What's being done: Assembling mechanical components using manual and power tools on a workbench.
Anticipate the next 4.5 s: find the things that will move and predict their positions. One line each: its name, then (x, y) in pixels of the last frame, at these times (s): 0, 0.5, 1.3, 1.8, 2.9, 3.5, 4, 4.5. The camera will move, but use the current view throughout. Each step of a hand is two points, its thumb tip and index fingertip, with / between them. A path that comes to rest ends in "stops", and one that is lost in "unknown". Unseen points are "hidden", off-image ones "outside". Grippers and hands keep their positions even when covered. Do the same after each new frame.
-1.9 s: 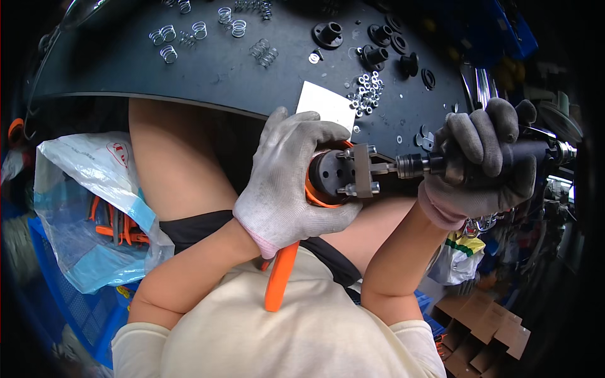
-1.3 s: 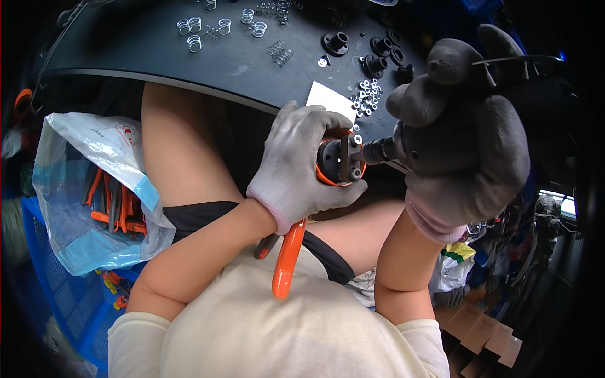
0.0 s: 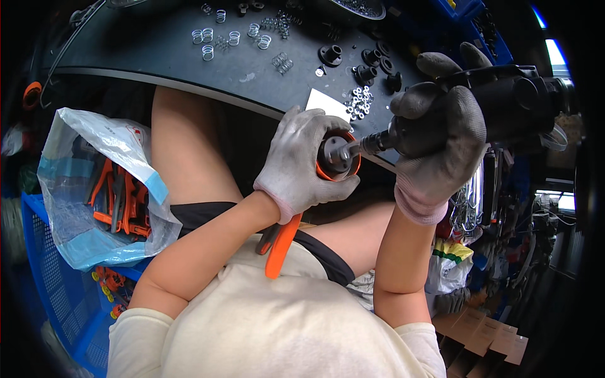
black pneumatic driver: (458, 118) (486, 119) (372, 47) (449, 110) (464, 132) (431, 111) (432, 114) (453, 115)
orange caulking gun with steel rod: (326, 172) (326, 169) (323, 176) (378, 214) (328, 171) stops
left hand: (344, 177)/(339, 133) (334, 178)/(331, 135) (342, 186)/(331, 130) (407, 165)/(374, 116) (343, 183)/(338, 130) (342, 195)/(340, 131) (341, 191)/(342, 131) (346, 179)/(340, 130)
right hand: (462, 110)/(457, 62) (500, 166)/(486, 63) (351, 85)/(339, 56) (452, 134)/(474, 140) (469, 117)/(457, 24) (502, 129)/(476, 25) (494, 133)/(479, 33) (442, 95)/(437, 59)

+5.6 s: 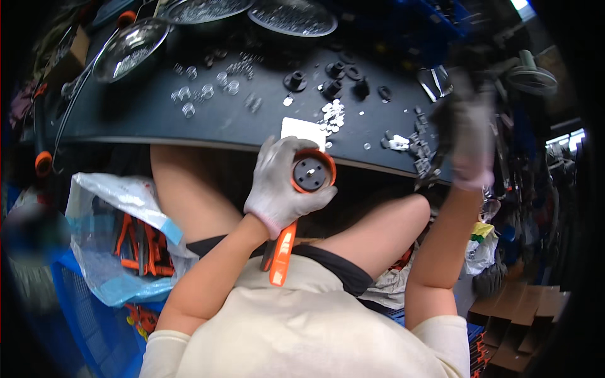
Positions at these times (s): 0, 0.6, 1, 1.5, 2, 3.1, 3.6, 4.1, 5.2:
black pneumatic driver: (446, 128) (404, 118) stops
orange caulking gun with steel rod: (306, 184) (286, 187) (298, 192) (311, 192) (311, 192) (312, 192) (313, 199) (312, 207) (315, 206)
yellow plunger disc: hidden hidden hidden hidden hidden (415, 76) (328, 164) (323, 172) (326, 170)
left hand: (322, 191)/(309, 151) (251, 196)/(251, 183) (280, 216)/(279, 206) (275, 112)/(268, 106) (294, 110)/(285, 104) (307, 181)/(319, 162) (337, 194)/(320, 146) (331, 182)/(333, 156) (325, 185)/(308, 119)
right hand: (455, 81)/(448, 77) (374, 169)/(377, 158) (286, 224)/(286, 211) (413, 97)/(404, 103) (384, 54)/(391, 56) (410, 75)/(406, 57) (321, 181)/(333, 127) (337, 138)/(343, 132) (357, 184)/(356, 142)

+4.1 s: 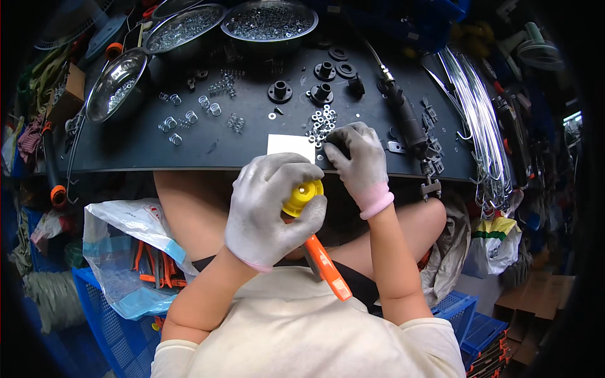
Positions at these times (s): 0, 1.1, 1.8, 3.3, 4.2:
orange caulking gun with steel rod: (301, 227) (306, 224) (309, 225) (310, 228) (492, 344)
left hand: (313, 203)/(311, 176) (311, 204)/(283, 137) (313, 209)/(291, 148) (313, 215)/(284, 138) (276, 225)/(273, 221)
right hand: (329, 146)/(336, 139) (329, 212)/(336, 157) (322, 223)/(311, 147) (334, 216)/(329, 151) (502, 322)/(505, 304)

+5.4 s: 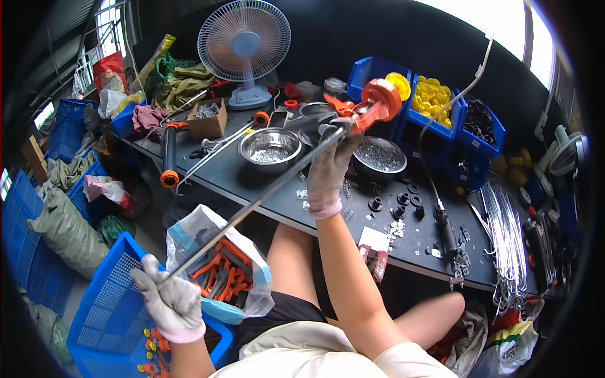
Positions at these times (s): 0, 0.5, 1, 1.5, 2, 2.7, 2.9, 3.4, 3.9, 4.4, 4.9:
orange caulking gun with steel rod: (364, 112) (342, 90) (126, 254) (99, 361) (124, 373) hidden hidden hidden hidden hidden hidden
yellow plunger disc: (397, 87) (381, 29) (90, 264) (69, 317) (83, 357) hidden hidden hidden hidden hidden hidden
orange caulking gun frame with grey grip: hidden hidden hidden hidden hidden hidden (221, 261) (266, 234) (310, 241) (268, 237) (295, 236)
steel coil spring: (336, 198) (336, 198) (336, 198) (336, 198) (336, 198) (336, 198) (336, 198) (336, 198) (336, 198) (336, 198) (328, 230)
left hand: (128, 274)/(148, 279) (185, 317)/(218, 324) (130, 297)/(148, 306) (102, 366)/(113, 368) (131, 372)/(137, 370) (199, 300)/(200, 287) (202, 298)/(204, 291) (252, 263)/(261, 255) (283, 265)/(282, 256) (262, 245)/(267, 230) (302, 246)/(300, 232)
right hand: (325, 129)/(347, 114) (294, 138)/(300, 115) (207, 282)/(175, 249) (312, 241)/(306, 220) (324, 243)/(315, 225) (227, 266)/(234, 243) (231, 271)/(233, 256) (277, 305)/(269, 285) (315, 278)/(320, 250) (336, 198)/(339, 201) (337, 222)/(338, 223)

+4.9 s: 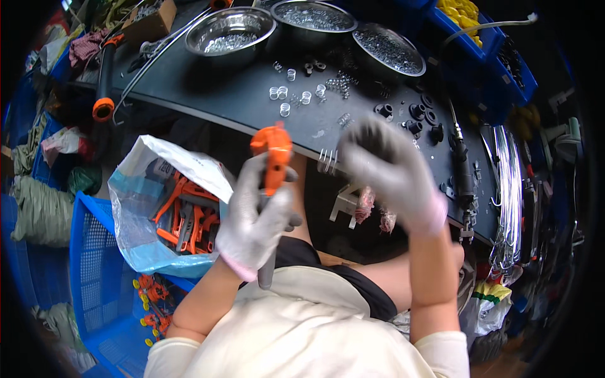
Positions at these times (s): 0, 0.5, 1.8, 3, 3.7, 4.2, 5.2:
orange caulking gun frame with grey grip: (272, 170) (351, 184) (321, 195) (349, 172) (351, 173) (348, 172) (344, 172)
steel coil spring: (327, 161) (362, 208) hidden (353, 203) (354, 194) (352, 193) hidden
metal release plate with grey block: hidden hidden hidden (361, 235) (357, 222) (354, 221) (342, 209)
left hand: (286, 191)/(280, 160) (351, 220)/(351, 196) (320, 211)/(318, 204) (341, 202)/(348, 186) (348, 195)/(350, 188) (347, 195)/(348, 187) (338, 210)/(343, 182)
right hand: (344, 149)/(344, 148) (364, 214)/(376, 208) (477, 175)/(479, 167) (372, 235)/(364, 237) (370, 222)/(361, 231) (367, 220)/(356, 229) (353, 206)/(350, 207)

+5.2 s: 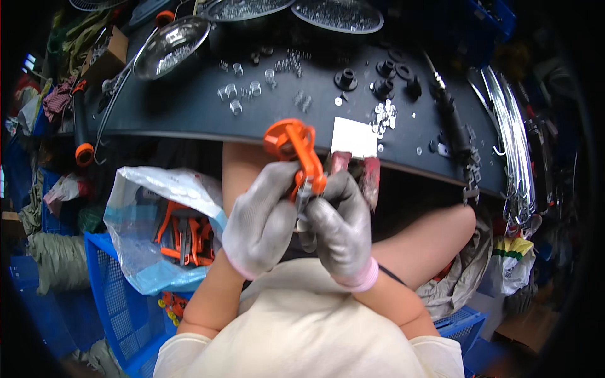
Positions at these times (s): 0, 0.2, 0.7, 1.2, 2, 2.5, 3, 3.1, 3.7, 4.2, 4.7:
orange caulking gun frame with grey grip: (299, 161) (283, 164) (230, 184) (273, 175) (285, 187) (304, 172) (302, 174) (293, 176) (311, 102) (312, 93) (321, 111)
metal release plate with grey block: (304, 200) (285, 198) (235, 211) (289, 200) (284, 220) (302, 201) (300, 204) (291, 204) (316, 113) (325, 120) (336, 142)
small metal drive plate: (268, 52) (268, 52) (267, 94) (268, 170) hidden hidden hidden hidden hidden hidden (334, 112)
hooked steel rod: hidden hidden hidden hidden hidden hidden (522, 169) (532, 160) (404, 199) (396, 204) (383, 199)
left hand: (300, 202)/(303, 170) (310, 239)/(289, 177) (259, 226)/(244, 189) (295, 221)/(265, 154) (296, 241)/(282, 179) (310, 220)/(299, 164) (303, 225)/(300, 165) (296, 223)/(289, 161) (329, 136)/(309, 91) (329, 145)/(307, 77) (339, 166)/(325, 97)
right hand: (312, 196)/(315, 196) (293, 205)/(299, 201) (277, 55)/(279, 50) (296, 161)/(304, 150) (495, 157)/(504, 157) (509, 173)/(514, 170) (519, 181)/(519, 183) (515, 210)/(515, 203) (442, 273)/(442, 259) (429, 282)/(432, 255) (405, 275)/(406, 249)

